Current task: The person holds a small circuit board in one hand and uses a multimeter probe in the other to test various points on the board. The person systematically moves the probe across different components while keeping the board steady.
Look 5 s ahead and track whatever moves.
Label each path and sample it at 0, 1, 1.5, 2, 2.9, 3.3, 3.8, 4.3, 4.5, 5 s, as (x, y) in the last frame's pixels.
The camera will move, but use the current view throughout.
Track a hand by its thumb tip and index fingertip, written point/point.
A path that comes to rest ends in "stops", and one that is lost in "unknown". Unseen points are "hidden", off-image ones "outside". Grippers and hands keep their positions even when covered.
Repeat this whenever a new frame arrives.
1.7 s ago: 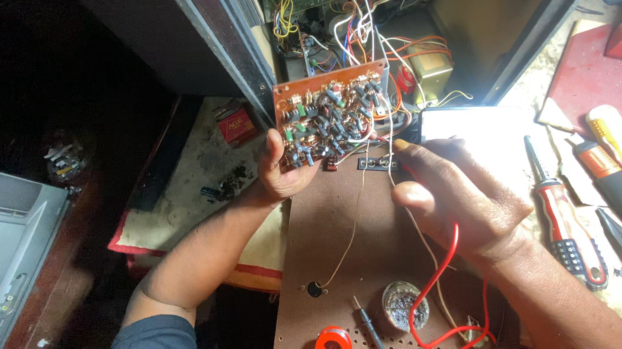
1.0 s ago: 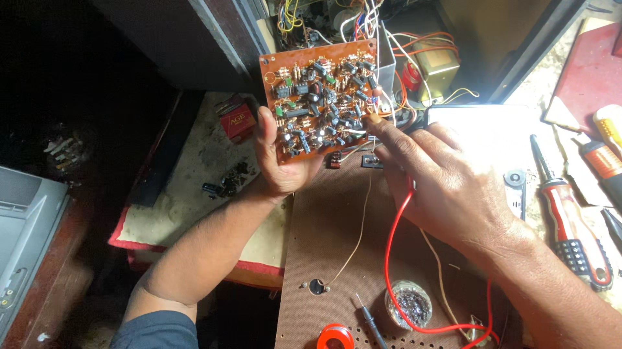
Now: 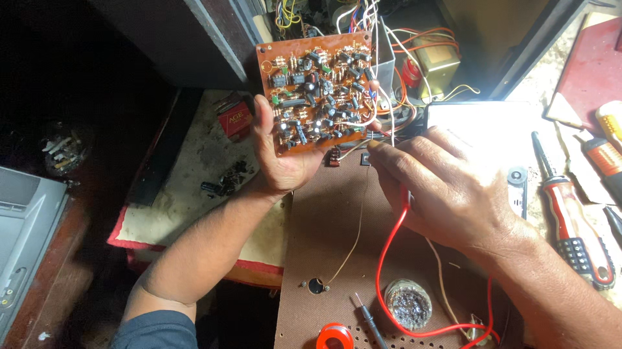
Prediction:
brown circuit board: (317, 93) (315, 94) (315, 94) (315, 95) (325, 97) (352, 120) (368, 127) (369, 128) (368, 127) (339, 102)
red multimeter probe: (404, 192) (401, 190) (401, 187) (402, 190) (403, 195) (417, 223) (417, 224) (417, 236) (416, 236) (408, 137)
left hand: (255, 98)/(349, 76) (257, 106)/(299, 58) (254, 104)/(314, 62) (256, 108)/(300, 60) (266, 111)/(314, 73) (303, 171)/(384, 66) (319, 192)/(372, 83) (320, 188)/(379, 84) (323, 188)/(383, 88) (286, 116)/(349, 94)
right hand: (380, 156)/(375, 146) (374, 164)/(365, 128) (372, 168)/(361, 131) (378, 167)/(362, 127) (371, 162)/(365, 146) (357, 184)/(366, 161) (357, 185)/(358, 162) (366, 192)/(360, 167) (364, 189)/(360, 166) (389, 152)/(395, 148)

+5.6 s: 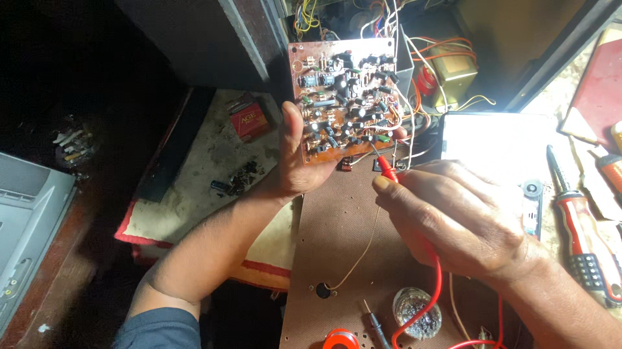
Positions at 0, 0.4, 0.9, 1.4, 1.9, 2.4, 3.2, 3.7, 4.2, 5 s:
red multimeter probe: (390, 174) (375, 181) (376, 185) (405, 170) (403, 167) (405, 166) (401, 152) stops
left hand: (285, 108)/(380, 95) (282, 99)/(376, 90) (279, 101)/(375, 90) (279, 103)/(377, 89) (278, 107)/(373, 90) (281, 110)/(329, 76) (281, 111)/(327, 78) (282, 113)/(330, 83) (281, 113)/(326, 80) (287, 118)/(326, 89)
right hand: (397, 188)/(379, 181) (384, 204)/(363, 186) (380, 213)/(372, 200) (402, 196)/(394, 176) (405, 194)/(392, 172) (405, 193)/(395, 172) (398, 179)/(395, 160) (399, 181)/(394, 160) (406, 184)/(396, 163) (403, 184)/(396, 162)

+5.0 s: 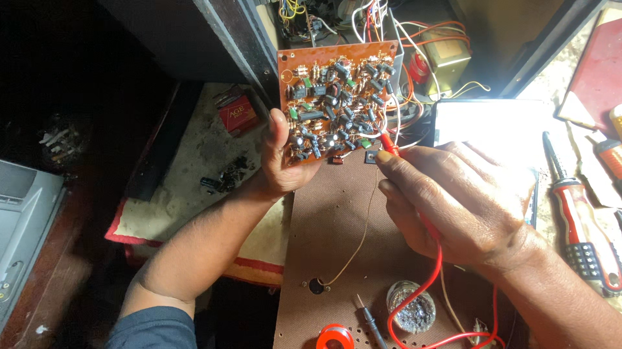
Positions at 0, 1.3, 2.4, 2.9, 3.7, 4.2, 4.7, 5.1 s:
left hand: (273, 111)/(314, 80) (278, 118)/(333, 105) (333, 150)/(275, 124) (276, 113)/(331, 102) (268, 103)/(316, 69) (267, 105)/(312, 71) (267, 104)/(314, 69) (268, 105)/(318, 74)
right hand: (392, 178)/(384, 155) (392, 177)/(381, 154) (392, 176)/(385, 146) (393, 177)/(383, 148) (392, 176)/(382, 148) (388, 170)/(383, 148) (392, 165)/(380, 151) (393, 164)/(381, 152)

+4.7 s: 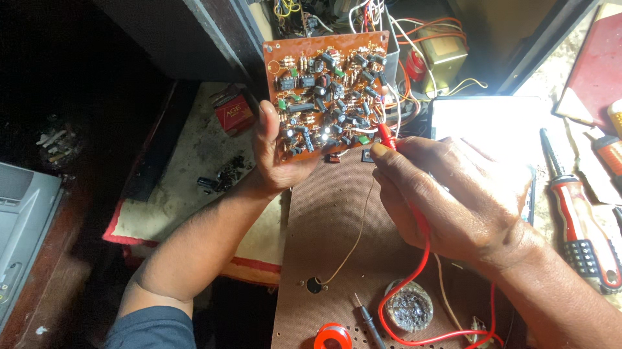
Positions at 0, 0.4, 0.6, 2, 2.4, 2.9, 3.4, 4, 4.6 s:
red multimeter probe: (389, 142) (388, 141) (389, 142) (378, 119) (376, 120) (381, 129) (367, 140) stops
left hand: (262, 103)/(309, 67) (263, 104)/(313, 72) (265, 104)/(321, 74) (268, 107)/(327, 90) (268, 109)/(325, 93) (269, 105)/(311, 77) (274, 111)/(318, 84) (330, 142)/(276, 118) (274, 109)/(333, 92)
right hand: (387, 163)/(374, 149) (388, 162)/(375, 151) (388, 162)/(373, 147) (391, 146)/(373, 131) (390, 147)/(374, 131) (404, 158)/(381, 140) (393, 180)/(365, 159) (387, 174)/(365, 157) (385, 176)/(365, 156)

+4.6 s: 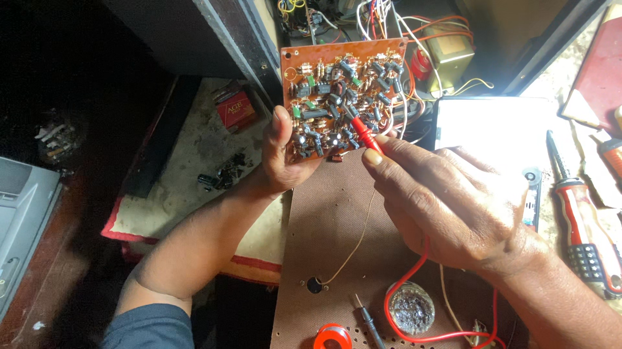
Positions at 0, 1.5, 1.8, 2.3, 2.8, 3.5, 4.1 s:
left hand: (277, 106)/(337, 90) (335, 143)/(284, 119) (331, 144)/(289, 123) (324, 149)/(290, 124) (286, 113)/(340, 109) (317, 141)/(296, 118) (312, 139)/(296, 122)
right hand: (391, 177)/(371, 156) (397, 176)/(375, 153) (394, 173)/(377, 155) (403, 179)/(377, 155) (404, 176)/(376, 156) (404, 175)/(375, 154) (401, 172)/(377, 154)

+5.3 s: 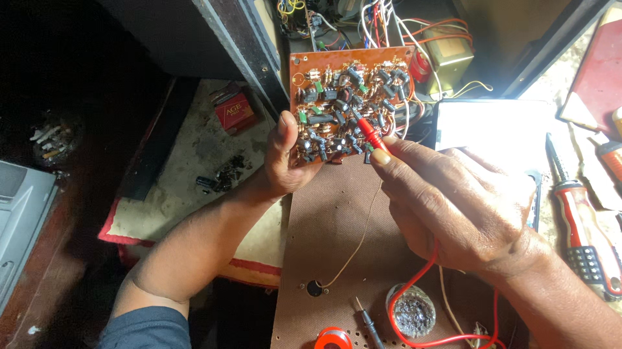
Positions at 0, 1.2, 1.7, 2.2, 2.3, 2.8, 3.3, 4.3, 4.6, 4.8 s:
red multimeter probe: (374, 140) (373, 167) (359, 171) (357, 171) (356, 171) (393, 204) (388, 202) stops
left hand: (285, 114)/(339, 105) (280, 101)/(332, 77) (280, 97)/(329, 66) (279, 99)/(326, 67) (279, 97)/(333, 69) (283, 104)/(346, 101) (291, 109)/(359, 100) (289, 102)/(356, 92) stops
right hand: (402, 177)/(379, 155) (388, 203)/(377, 187) (376, 196)/(368, 189) (371, 196)/(364, 185) (371, 196)/(364, 188) (396, 205)/(367, 163) (391, 190)/(354, 148) (392, 194)/(349, 158) stops

